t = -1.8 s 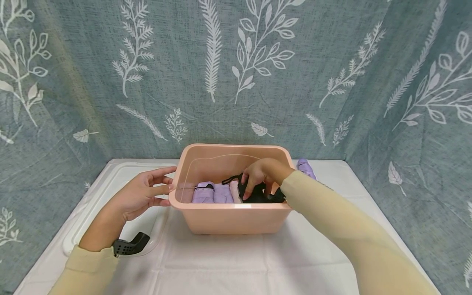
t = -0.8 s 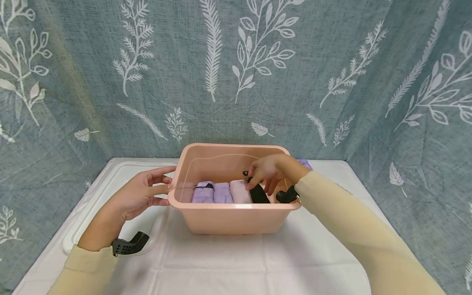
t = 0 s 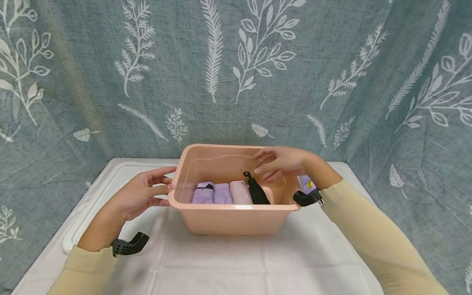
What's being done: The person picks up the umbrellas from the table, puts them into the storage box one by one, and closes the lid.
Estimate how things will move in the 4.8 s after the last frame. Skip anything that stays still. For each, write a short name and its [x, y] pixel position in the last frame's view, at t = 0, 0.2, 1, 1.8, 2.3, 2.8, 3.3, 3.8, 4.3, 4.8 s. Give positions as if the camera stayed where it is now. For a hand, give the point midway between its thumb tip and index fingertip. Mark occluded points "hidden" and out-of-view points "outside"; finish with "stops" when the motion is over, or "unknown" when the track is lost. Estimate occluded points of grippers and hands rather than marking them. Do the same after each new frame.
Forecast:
right hand: [246, 164] [254, 157] [292, 150] [309, 160] [302, 165] [293, 171] stops

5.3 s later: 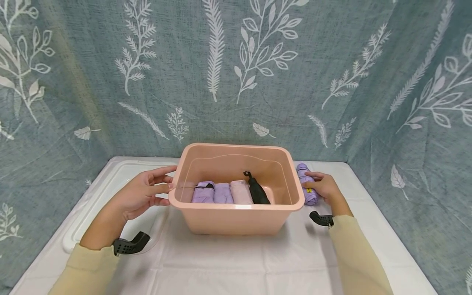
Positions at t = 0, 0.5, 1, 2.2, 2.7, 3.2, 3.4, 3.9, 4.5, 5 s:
purple folded umbrella with yellow tag: [307, 184] [308, 184] [312, 181] [315, 165] [302, 161] [284, 162] [276, 163] [264, 169] [256, 174] [256, 181]
right hand: [292, 177] [295, 176] [299, 172] [303, 158] [288, 156] [269, 155] [261, 156] [247, 162] [239, 169] [238, 176]

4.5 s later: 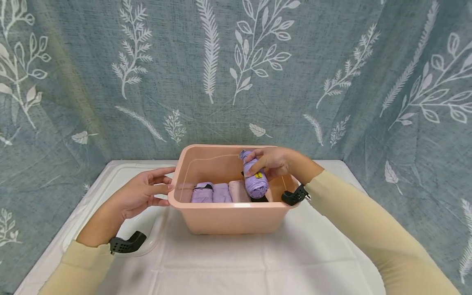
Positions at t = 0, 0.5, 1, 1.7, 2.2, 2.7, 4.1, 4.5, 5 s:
purple folded umbrella with yellow tag: [254, 174] [254, 180] [256, 184] [260, 186] stops
right hand: [236, 169] [236, 176] [237, 182] [242, 185] [245, 189] [248, 181] [259, 175] [272, 185] [275, 199]

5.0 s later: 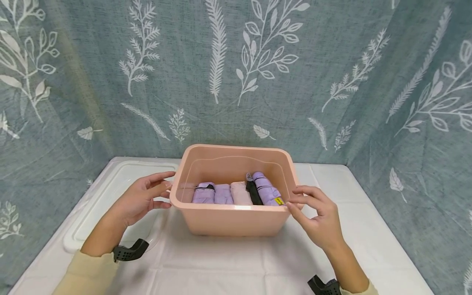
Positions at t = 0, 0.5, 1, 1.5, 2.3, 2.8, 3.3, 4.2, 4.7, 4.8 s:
left hand: [165, 177] [137, 178] [127, 181] [128, 183] [132, 188] [134, 191] stops

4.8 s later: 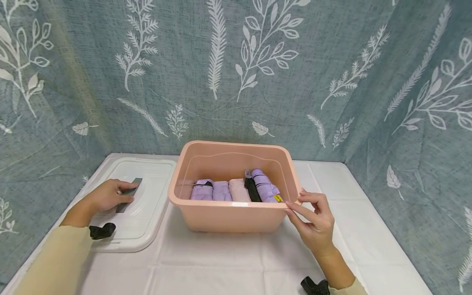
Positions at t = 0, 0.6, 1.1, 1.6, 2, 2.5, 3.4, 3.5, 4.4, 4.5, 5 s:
white box lid with gray handle: [129, 194] [127, 191] [124, 179] [125, 162] [140, 149] [172, 145] [215, 155] [218, 155] [236, 164] stops
left hand: [132, 190] [129, 187] [127, 175] [125, 157] [136, 145] [170, 144] [212, 157] [214, 157] [230, 166] stops

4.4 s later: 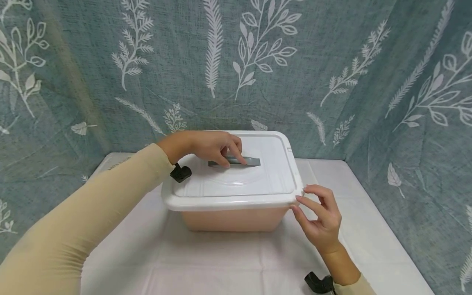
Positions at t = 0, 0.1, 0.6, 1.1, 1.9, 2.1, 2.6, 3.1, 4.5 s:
left hand: [229, 165] [229, 166] [230, 167] [230, 169] [227, 168] [221, 166] [202, 163] [175, 161] unknown

